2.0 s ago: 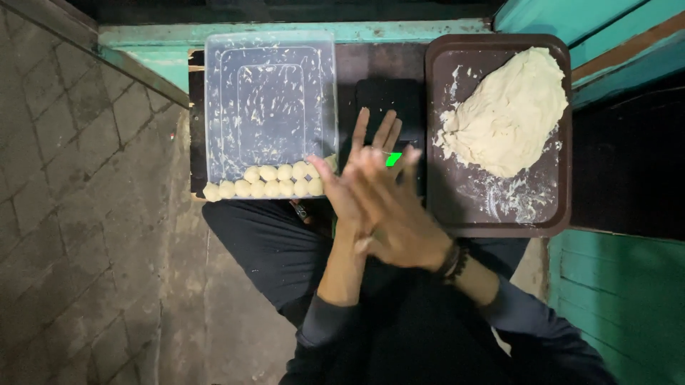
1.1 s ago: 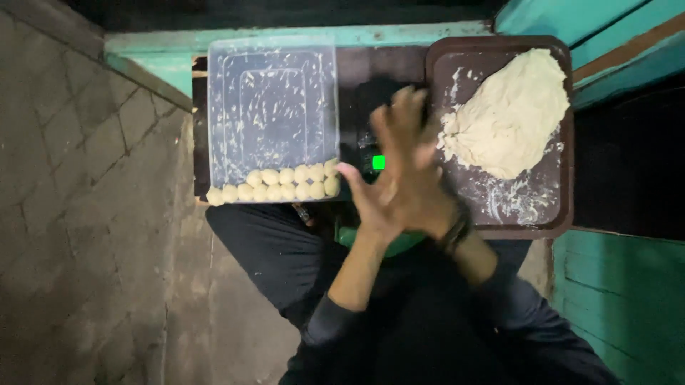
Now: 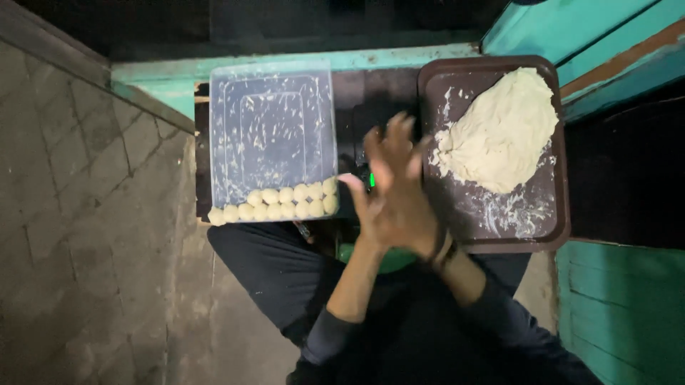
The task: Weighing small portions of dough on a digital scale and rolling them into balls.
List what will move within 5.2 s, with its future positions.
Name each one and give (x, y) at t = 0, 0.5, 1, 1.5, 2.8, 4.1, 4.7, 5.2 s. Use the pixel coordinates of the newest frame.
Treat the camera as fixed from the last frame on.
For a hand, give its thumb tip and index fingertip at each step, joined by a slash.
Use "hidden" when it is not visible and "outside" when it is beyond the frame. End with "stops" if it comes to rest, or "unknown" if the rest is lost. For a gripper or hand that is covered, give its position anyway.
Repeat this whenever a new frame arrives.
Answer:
small dough ball: (377, 184) (375, 159) (375, 145) (375, 145) (375, 145) (373, 143) (385, 119) (386, 111)
left hand: (339, 182)/(376, 157) (329, 147)/(362, 135) (342, 104)/(349, 88) (292, 218)/(298, 220) (244, 236)/(261, 232) (274, 224)/(290, 225) (273, 225)/(290, 226) (284, 222)/(295, 217)
right hand: (359, 189)/(371, 136) (364, 170)/(375, 118) (480, 144)/(459, 115) (463, 145)/(458, 159) (393, 129)/(382, 123) (374, 140)/(372, 127) (382, 124)/(377, 107) (381, 117)/(381, 98)

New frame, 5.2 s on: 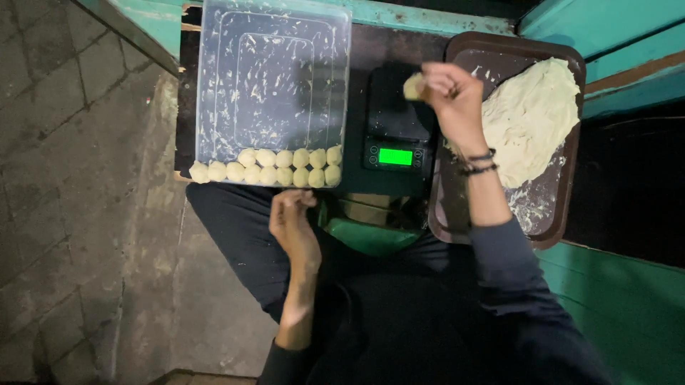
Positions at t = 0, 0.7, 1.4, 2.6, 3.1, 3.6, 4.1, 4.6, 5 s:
small dough ball: (414, 87) (392, 207) (388, 230) (354, 214) (349, 216) (351, 217) (320, 215) (250, 221) (245, 211)
left hand: (288, 197)/(300, 193) (343, 201)/(392, 156) (346, 203)/(394, 176) (360, 200)/(365, 184) (353, 199)/(365, 189) (348, 203)/(364, 192) (301, 198)/(313, 191) (192, 216)/(226, 187) (176, 211)/(216, 176)
right hand: (413, 93)/(418, 71) (397, 224)/(404, 160) (368, 255)/(382, 182) (537, 199)/(544, 187) (566, 183)/(572, 159) (568, 190)/(567, 169) (470, 128)/(482, 124) (326, 81)/(312, 73) (317, 89)/(304, 82)

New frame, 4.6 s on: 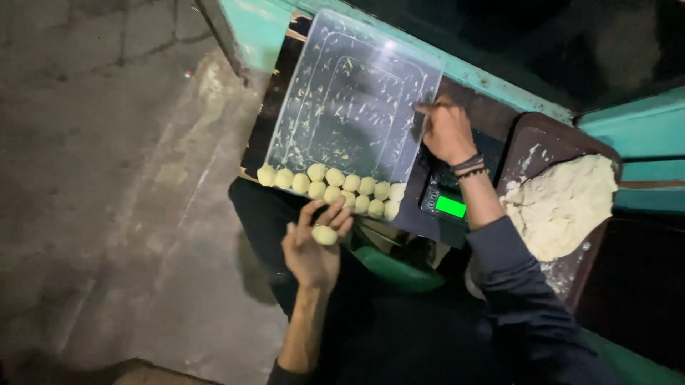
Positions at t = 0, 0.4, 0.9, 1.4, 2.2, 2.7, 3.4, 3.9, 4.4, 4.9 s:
small dough ball: (324, 234) (322, 223) (329, 220) (333, 220) (354, 205) (424, 196) (459, 220) (466, 228) (480, 191) (491, 166)
left hand: (287, 220)/(322, 199) (274, 211)/(317, 186) (285, 207)/(325, 185) (290, 206)/(329, 187) (312, 193)/(352, 174) (413, 181)/(426, 155) (423, 205)/(473, 173) (413, 206)/(467, 168) (398, 179)/(456, 157) (354, 179)/(409, 146)
right hand: (429, 122)/(416, 110) (418, 127)/(407, 116) (423, 129)/(417, 120) (411, 131)/(418, 110) (411, 137)/(414, 131) (441, 221)/(435, 204) (525, 236)/(517, 184) (472, 240)/(482, 163) (438, 276)/(441, 206) (485, 179)/(501, 157)

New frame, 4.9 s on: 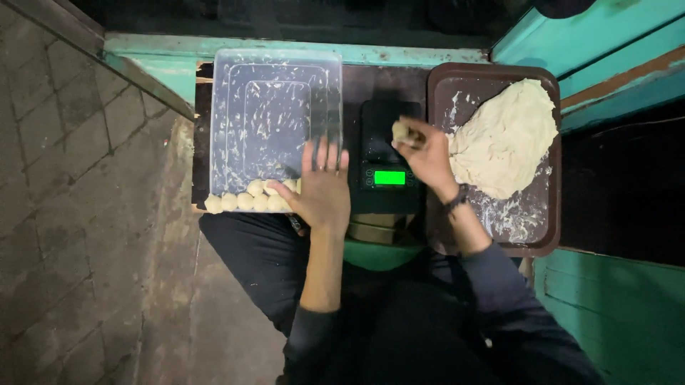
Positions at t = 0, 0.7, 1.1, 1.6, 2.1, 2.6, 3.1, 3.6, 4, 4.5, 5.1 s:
small dough ball: (401, 132) (393, 122) (393, 122) (393, 122) (393, 121) (264, 171) (222, 192) (232, 180) stops
left hand: (268, 187)/(307, 141) (244, 207)/(270, 189) (175, 257)/(203, 226) (136, 284)/(155, 250) (146, 278)/(166, 249) (159, 285)/(172, 259) (167, 288)/(183, 260) (177, 272)/(190, 255) (336, 213)/(340, 212) (430, 254)/(441, 230) (430, 254)/(435, 227)
right hand: (395, 146)/(401, 121) (484, 96)/(486, 115) (448, 109)/(445, 105) (411, 107)/(412, 112) (394, 134)/(401, 128) (265, 178)/(253, 167) (223, 204)/(209, 194) (274, 171)/(267, 170) (470, 170)/(480, 147) (443, 158)/(448, 157) (490, 187)/(486, 180)

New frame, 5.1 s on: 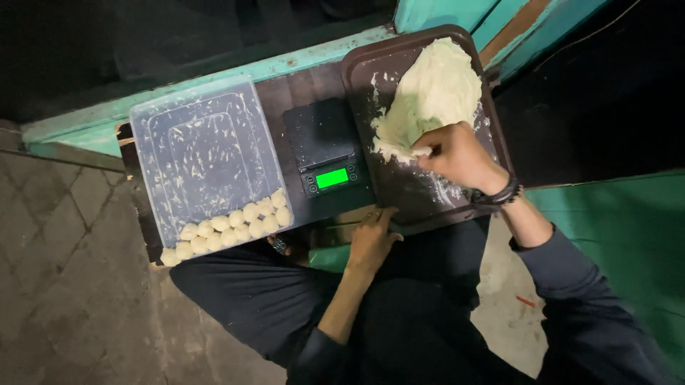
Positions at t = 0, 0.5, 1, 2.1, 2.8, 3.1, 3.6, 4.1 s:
ragged piece of dough: (420, 153) (449, 141) (372, 171) (364, 172) (371, 165) (355, 198) (328, 168) (319, 132)
left hand: (399, 238)/(395, 210) (392, 202)/(388, 180) (366, 177)/(367, 155) (371, 181)/(361, 163) (333, 183)/(344, 157) (325, 178)/(345, 171) (329, 172)/(324, 170) (319, 132)/(319, 104)
right hand: (421, 158)/(415, 152) (444, 152)/(444, 135) (373, 226)/(363, 152) (397, 170)/(388, 140) (369, 177)/(365, 159) (348, 212)/(338, 170) (386, 166)/(388, 137) (414, 167)/(414, 158)

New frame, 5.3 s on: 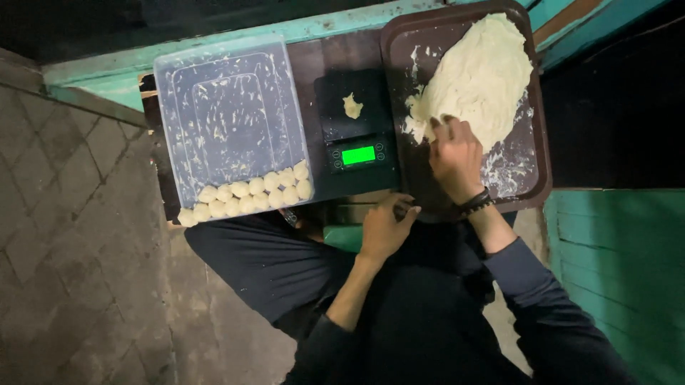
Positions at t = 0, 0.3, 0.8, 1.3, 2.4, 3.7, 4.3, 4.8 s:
small pinch of dough: hidden (438, 139) (463, 129) (411, 158) (362, 98) hidden hidden hidden
tiny pinch of dough: hidden hidden hidden hidden hidden hidden (436, 133) (414, 138)
left hand: (415, 209)/(411, 202) (409, 205)/(405, 198) (413, 191)/(407, 172) (401, 169)/(400, 158) (356, 108)/(367, 89) (359, 207)/(366, 203) (348, 210)/(354, 204) (359, 194)/(358, 184)
right hand: (435, 140)/(434, 125) (441, 140)/(436, 139) (465, 152)/(474, 78) (419, 196)/(407, 145) (488, 156)/(493, 141) (422, 146)/(434, 118) (439, 140)/(431, 130) (432, 145)/(428, 95)

